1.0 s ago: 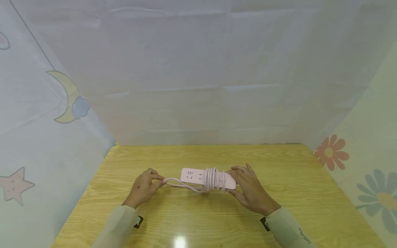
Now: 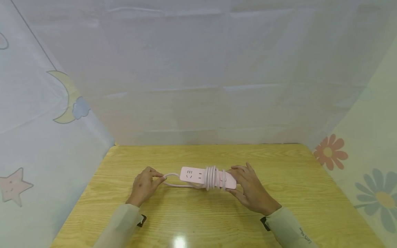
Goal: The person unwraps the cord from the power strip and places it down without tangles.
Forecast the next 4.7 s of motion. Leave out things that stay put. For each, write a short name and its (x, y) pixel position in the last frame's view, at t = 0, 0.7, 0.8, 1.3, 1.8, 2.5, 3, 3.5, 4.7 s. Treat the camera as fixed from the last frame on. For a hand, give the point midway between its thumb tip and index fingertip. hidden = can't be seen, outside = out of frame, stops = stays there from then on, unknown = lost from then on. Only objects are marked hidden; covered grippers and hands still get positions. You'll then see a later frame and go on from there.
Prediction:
left hand: (168, 180) (168, 176) (168, 176) (168, 173) (167, 172) (166, 170) (165, 168) (166, 166) (166, 165)

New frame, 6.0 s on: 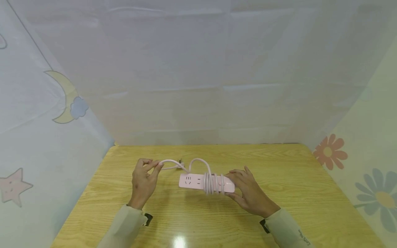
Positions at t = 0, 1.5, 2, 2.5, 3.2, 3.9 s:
left hand: (165, 164) (167, 167) (166, 169) (166, 170) (167, 173) (168, 175)

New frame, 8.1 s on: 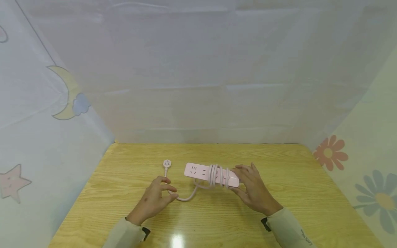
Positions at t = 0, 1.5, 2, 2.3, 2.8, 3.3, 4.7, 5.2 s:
left hand: (180, 196) (191, 194) (201, 196) (204, 195) (205, 193) (204, 193) (197, 187) (194, 183)

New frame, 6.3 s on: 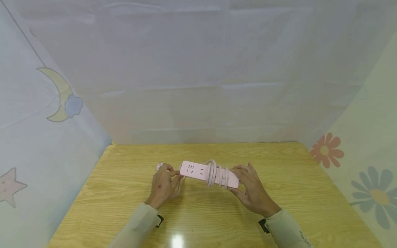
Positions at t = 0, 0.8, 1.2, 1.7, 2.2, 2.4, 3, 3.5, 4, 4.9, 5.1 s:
left hand: (186, 175) (181, 171) (179, 169) (178, 168) (176, 167) (176, 166) (175, 170) (174, 173) (174, 176) (176, 184) (176, 185)

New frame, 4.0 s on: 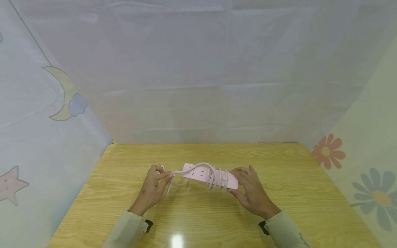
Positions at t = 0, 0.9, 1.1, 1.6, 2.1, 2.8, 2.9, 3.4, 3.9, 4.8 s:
pink power strip with cord: (210, 176) (212, 174) (211, 174) (214, 172) (214, 170) (214, 169) stops
left hand: (176, 176) (177, 183) (177, 185) (176, 190) (177, 193) stops
right hand: (232, 182) (233, 181) (233, 180) (235, 178) (236, 177) stops

